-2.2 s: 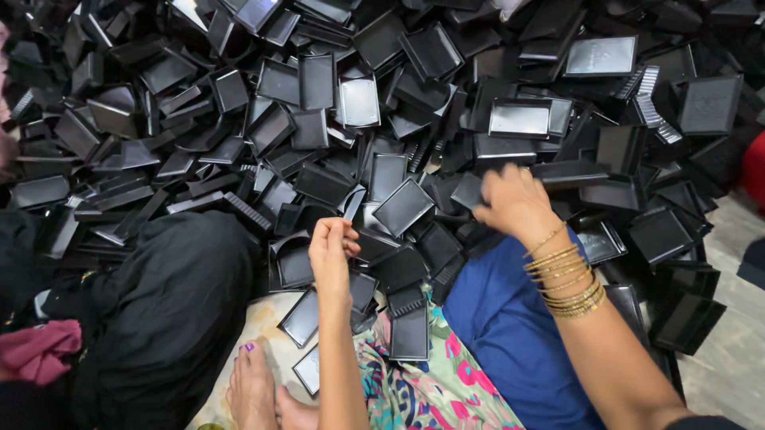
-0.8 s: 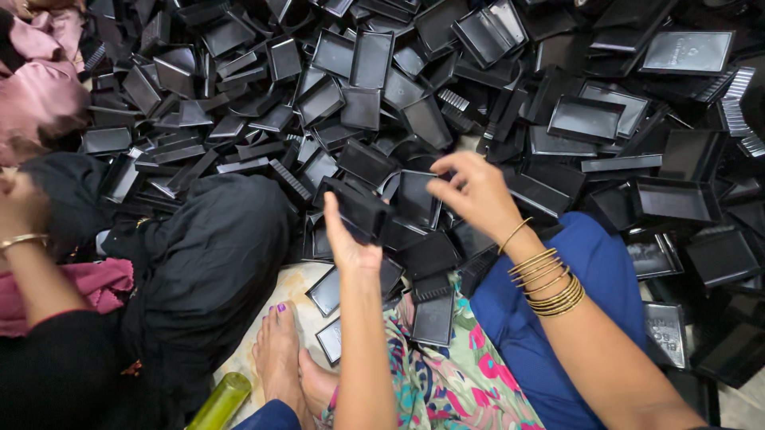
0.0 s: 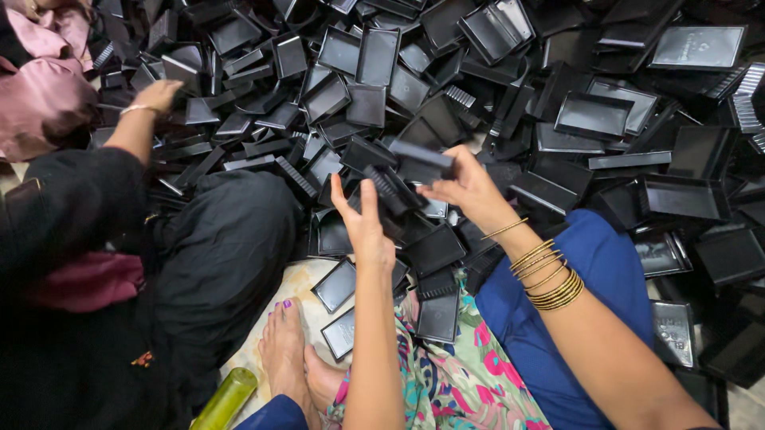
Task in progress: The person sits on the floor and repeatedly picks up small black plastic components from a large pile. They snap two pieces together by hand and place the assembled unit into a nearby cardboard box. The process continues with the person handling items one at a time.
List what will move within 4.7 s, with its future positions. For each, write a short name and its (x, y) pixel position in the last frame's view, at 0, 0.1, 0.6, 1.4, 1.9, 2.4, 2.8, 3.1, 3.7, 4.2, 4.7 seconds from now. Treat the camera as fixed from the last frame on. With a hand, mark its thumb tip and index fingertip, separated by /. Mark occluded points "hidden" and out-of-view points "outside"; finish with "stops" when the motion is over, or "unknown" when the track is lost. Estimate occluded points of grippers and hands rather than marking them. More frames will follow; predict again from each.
black plastic tray: (385, 195) (384, 193) (391, 212) (380, 214) (345, 246) hidden hidden hidden hidden hidden hidden
black ribbed plastic cover: (421, 161) (416, 190) (403, 212) (390, 212) (346, 240) hidden hidden hidden hidden hidden hidden
black plastic tray: hidden hidden hidden hidden hidden hidden hidden (393, 212) (391, 226) (332, 229) (310, 227)
left hand: (368, 187)/(342, 174) (382, 179)/(356, 160) (398, 190)/(403, 170) (342, 192)/(354, 165) (280, 218)/(326, 237) (259, 208)/(311, 195) (319, 191)/(344, 195) (363, 195)/(376, 181) (366, 204)/(384, 183) (295, 204)/(332, 187) (269, 212)/(309, 190)
right hand: (435, 185)/(437, 164) (429, 200)/(427, 183) (436, 169)/(412, 184) (386, 234)/(386, 175) (370, 265)/(364, 239) (478, 67)/(459, 82) (450, 106)/(459, 93) (425, 223)/(413, 198) (425, 243)/(425, 222) (533, 141)/(539, 100) unknown

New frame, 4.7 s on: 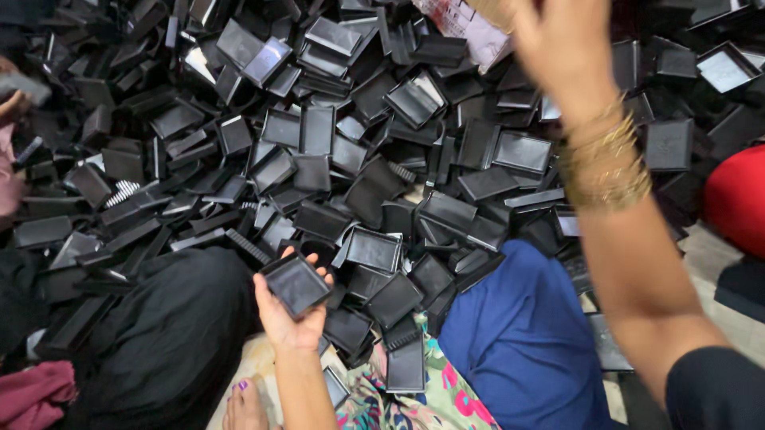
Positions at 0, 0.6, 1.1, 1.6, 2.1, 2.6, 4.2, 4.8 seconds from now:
black plastic tray: (295, 283) (353, 272) (364, 270) (371, 272) (371, 312) hidden hidden hidden
black ribbed plastic cover: hidden (392, 240) (374, 263) (379, 266) (372, 306) hidden hidden hidden
left hand: (255, 275)/(290, 249) (317, 254)/(346, 231) (334, 256)/(353, 231) (340, 259)/(360, 232) (301, 272)/(327, 287) (290, 263)/(291, 251) (252, 274)/(257, 267) (349, 260)/(306, 230)

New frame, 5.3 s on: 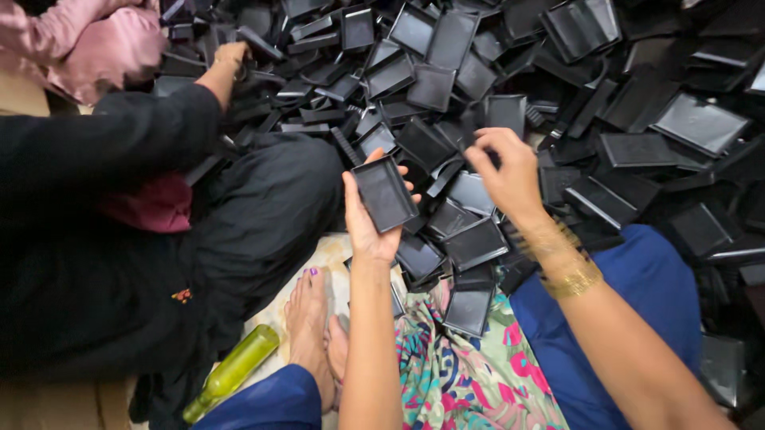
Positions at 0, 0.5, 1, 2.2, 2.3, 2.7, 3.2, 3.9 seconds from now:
black plastic tray: (385, 193) (411, 195) (417, 207) (468, 193) (554, 50) hidden hidden hidden
black ribbed plastic cover: hidden (431, 192) (429, 204) (471, 185) (557, 44) hidden hidden hidden
black plastic tray: (504, 117) (504, 117) (504, 117) (504, 117) (504, 117) (499, 124) (433, 199) (428, 207)
black ribbed plastic cover: hidden hidden hidden hidden hidden hidden (441, 236) (451, 200)
left hand: (344, 174)/(380, 151) (419, 175)/(417, 162) (387, 179)/(410, 160) (364, 183)/(408, 187) (349, 185)/(392, 174) (385, 177)/(410, 181) (416, 178)/(443, 172) (411, 184)/(430, 165)
right hand: (469, 156)/(473, 149) (447, 202)/(451, 189) (431, 223)/(442, 173) (494, 205)/(498, 186) (565, 121)/(565, 114) (500, 122)/(528, 106) (461, 226)/(456, 211) (454, 221)/(466, 176)

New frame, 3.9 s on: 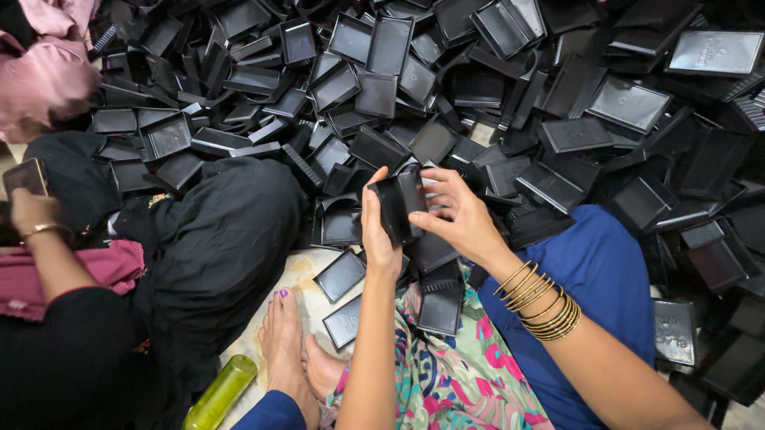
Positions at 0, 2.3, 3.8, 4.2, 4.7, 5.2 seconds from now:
black plastic tray: hidden hidden (389, 217) (381, 202) (384, 213) (383, 210)
black ribbed plastic cover: hidden hidden (445, 161) (395, 203) (392, 209) (390, 206)
left hand: (367, 192)/(385, 170) (336, 191)/(333, 188) (363, 188)/(389, 178) (391, 191)/(382, 165) (353, 189)/(360, 160) (356, 189)/(362, 163)
right hand: (413, 223)/(420, 178) outside (461, 160)/(464, 147) (402, 225)/(412, 205) (399, 235)/(401, 190) (394, 232)/(396, 185)

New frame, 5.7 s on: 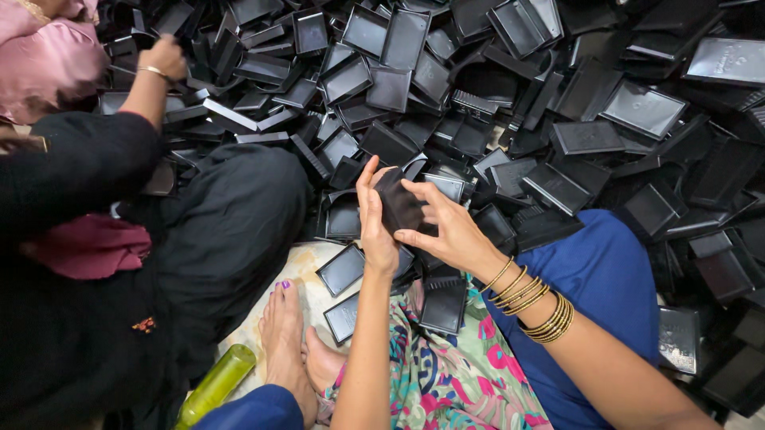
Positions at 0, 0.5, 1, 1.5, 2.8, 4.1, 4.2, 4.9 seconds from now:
black plastic tray: (394, 205) (393, 219) (386, 233) outside hidden hidden hidden hidden
black ribbed plastic cover: (402, 202) (394, 209) (386, 226) outside hidden hidden hidden hidden
black plastic tray: hidden hidden hidden hidden (389, 192) (398, 197) (400, 202) (387, 216)
black ribbed plastic cover: hidden hidden hidden hidden hidden (428, 181) (415, 189) (415, 203)
left hand: (369, 190)/(375, 158) (357, 183)/(364, 203) (317, 201)/(355, 226) (309, 194)/(340, 181) (361, 181)/(375, 162) (344, 185)/(378, 158) (367, 182)/(391, 160) (328, 197)/(366, 163)
right hand: (396, 237)/(406, 180) (399, 236)/(402, 202) (400, 247)/(403, 223) (602, 32)/(589, 14) (486, 140)/(500, 111) (430, 206)/(436, 152) (424, 213)/(433, 157) (423, 233)/(430, 170)

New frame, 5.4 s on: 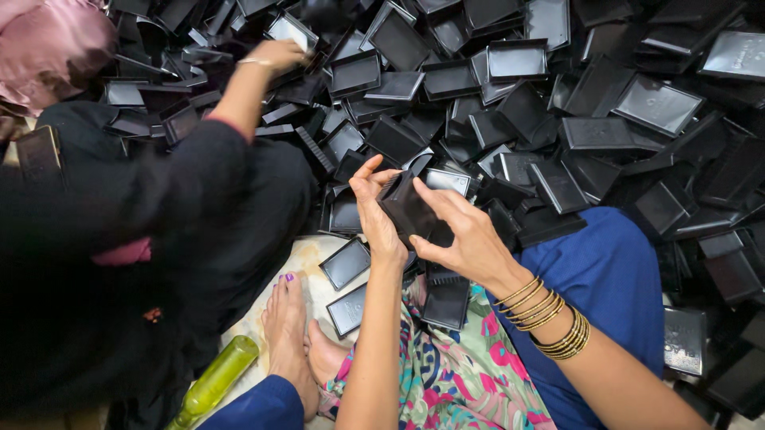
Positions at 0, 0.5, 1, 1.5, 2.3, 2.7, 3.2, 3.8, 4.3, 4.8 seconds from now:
black plastic tray: (403, 211) (404, 203) (407, 207) (413, 205) (388, 233) (394, 235) hidden hidden hidden hidden
black ribbed plastic cover: (411, 208) (412, 201) (415, 204) (418, 202) (389, 227) (395, 230) hidden hidden hidden hidden
glossy black plastic tray: hidden hidden hidden hidden hidden hidden hidden (504, 96) (498, 175) (495, 167)
left hand: (351, 182)/(378, 159) (364, 177)/(383, 163) (362, 179)/(380, 164) (384, 177)/(394, 163) (326, 190)/(369, 219) (333, 200)/(368, 221) (318, 186)/(349, 169) (362, 192)/(359, 195) (449, 260)/(437, 219) (453, 273)/(455, 266)
right hand: (414, 244)/(416, 179) (412, 242)/(425, 174) (419, 241)/(424, 169) (419, 244)/(424, 177) (413, 251)/(412, 225) (416, 256)/(416, 231) outside (520, 106)/(528, 93) (499, 181)/(518, 136) (495, 189)/(512, 153)

